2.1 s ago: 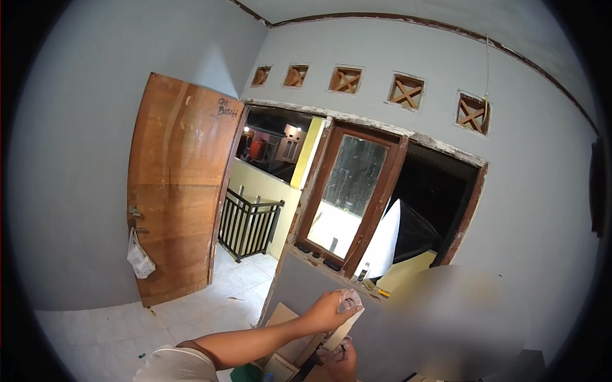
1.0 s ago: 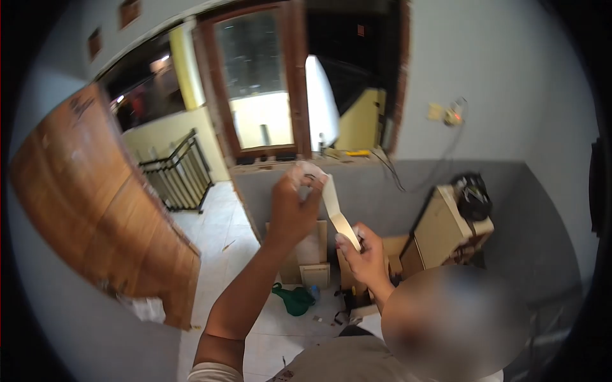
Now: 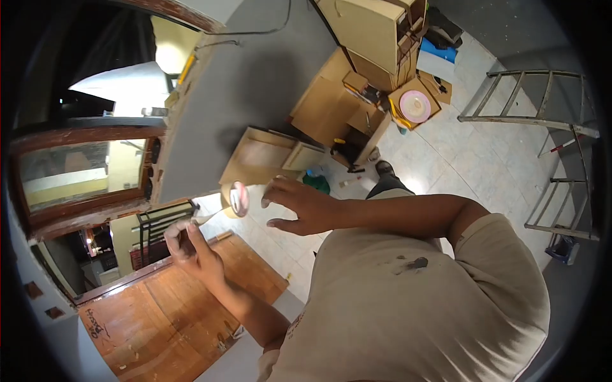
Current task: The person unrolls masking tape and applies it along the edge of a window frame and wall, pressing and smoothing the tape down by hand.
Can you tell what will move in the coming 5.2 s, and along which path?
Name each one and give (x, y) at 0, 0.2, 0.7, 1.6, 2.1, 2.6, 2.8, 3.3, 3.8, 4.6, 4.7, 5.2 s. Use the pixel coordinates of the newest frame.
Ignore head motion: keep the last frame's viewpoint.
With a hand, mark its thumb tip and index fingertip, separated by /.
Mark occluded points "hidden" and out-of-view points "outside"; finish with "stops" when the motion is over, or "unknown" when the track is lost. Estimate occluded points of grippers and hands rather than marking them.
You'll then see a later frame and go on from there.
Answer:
roll of cream masking tape: (234, 200) (250, 182) (273, 177) (192, 108) outside outside outside hidden hidden hidden hidden hidden
left hand: (189, 226)/(189, 224) (207, 209)/(207, 207) (243, 191)/(239, 189) (126, 84)/(118, 86) outside outside outside unknown
right hand: (272, 225)/(266, 206) (331, 182)/(324, 168) (371, 125)/(372, 109) (230, 131)/(220, 104) (259, 13)/outside (286, 12)/outside outside unknown

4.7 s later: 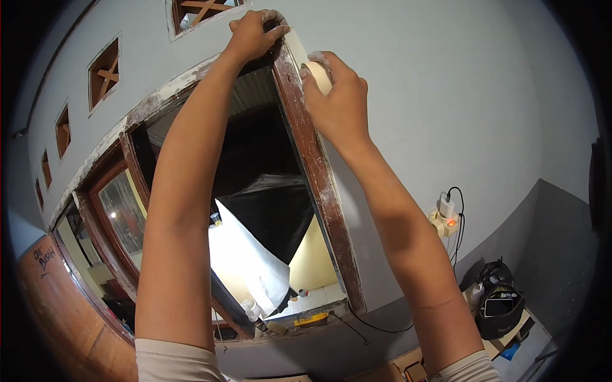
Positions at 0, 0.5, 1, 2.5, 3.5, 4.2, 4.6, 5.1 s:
left hand: (288, 29)/(281, 24) (286, 28)/(280, 24) (290, 34)/(281, 21) (285, 27)/(279, 26) (281, 25)/(278, 22) (286, 29)/(277, 18) (290, 34)/(277, 17) (291, 42)/(278, 18)
right hand: (306, 73)/(313, 58) (306, 76)/(312, 65) stops

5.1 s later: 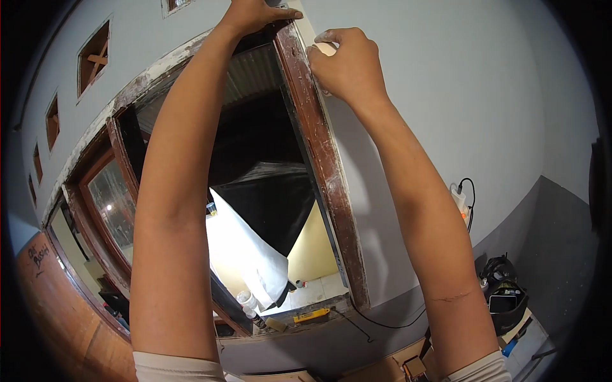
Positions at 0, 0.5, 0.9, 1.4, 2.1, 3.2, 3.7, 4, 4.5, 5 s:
roll of cream masking tape: (325, 54) (326, 54) (325, 57) (332, 67) (334, 76) (327, 77) (347, 85) (346, 93) (346, 98) (344, 101)
left hand: (296, 15)/outside (301, 21)/outside (300, 25)/outside (299, 30)/outside (303, 30)/outside (298, 31)/outside (301, 25)/outside (301, 24)/outside (301, 32)/outside (291, 28)/outside
right hand: (316, 56)/(324, 42) (316, 54)/(326, 41) (315, 55)/(323, 42) (313, 68)/(331, 47) (308, 74)/(330, 55) (314, 72)/(326, 62) (328, 66)/(340, 65) (319, 76)/(332, 67) (320, 83)/(333, 67) (328, 87)/(334, 83)

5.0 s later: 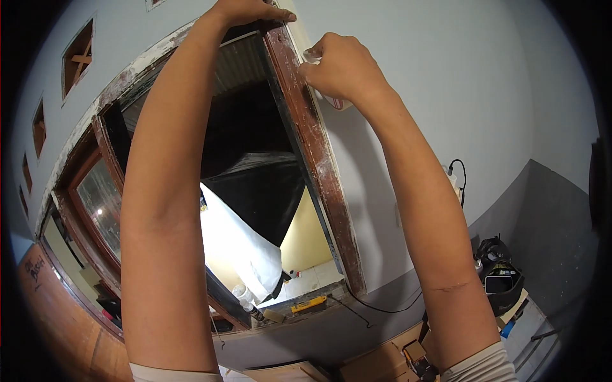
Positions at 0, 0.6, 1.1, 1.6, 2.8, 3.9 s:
roll of cream masking tape: (332, 85) (332, 87) (332, 88) (320, 80) (339, 110) (341, 141)
left hand: (276, 15)/outside (290, 25)/outside (289, 33)/outside (293, 44)/outside (294, 52)/outside (293, 53)/outside
right hand: (316, 71)/(321, 67) (316, 73)/(321, 66) (317, 77)/(321, 68) (311, 77)/(320, 57) (331, 107)/(338, 88) (345, 141)/(341, 129)

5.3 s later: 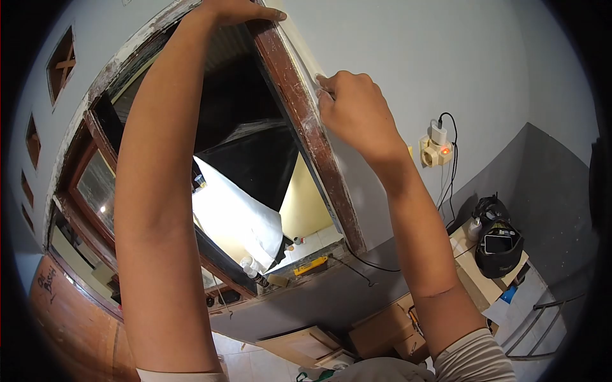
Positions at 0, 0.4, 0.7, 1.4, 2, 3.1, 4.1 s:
right hand: (334, 96)/(330, 97) (327, 98)/(325, 87) (330, 103)/(327, 101) (321, 99)/(328, 100) (320, 100)/(323, 95) (325, 102)/(323, 88) (324, 106)/(318, 89)

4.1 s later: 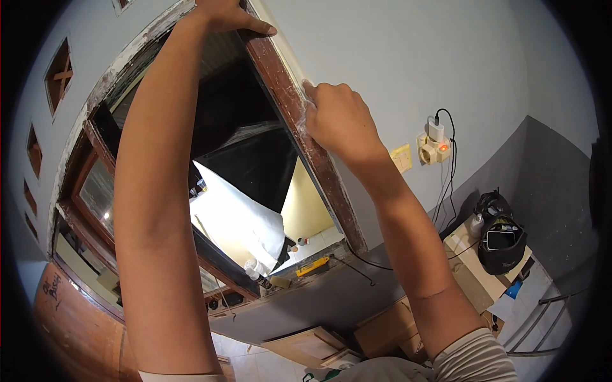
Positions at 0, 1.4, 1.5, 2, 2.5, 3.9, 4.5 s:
roll of cream masking tape: (312, 103) (311, 102) (311, 103) (310, 102) (308, 101) (321, 111) (329, 125)
right hand: (316, 108)/(310, 90) (311, 104)/(314, 99) (320, 106)/(316, 103) (312, 104)/(316, 101) (314, 105)/(314, 99) (320, 120)/(322, 87) (325, 126)/(323, 104)

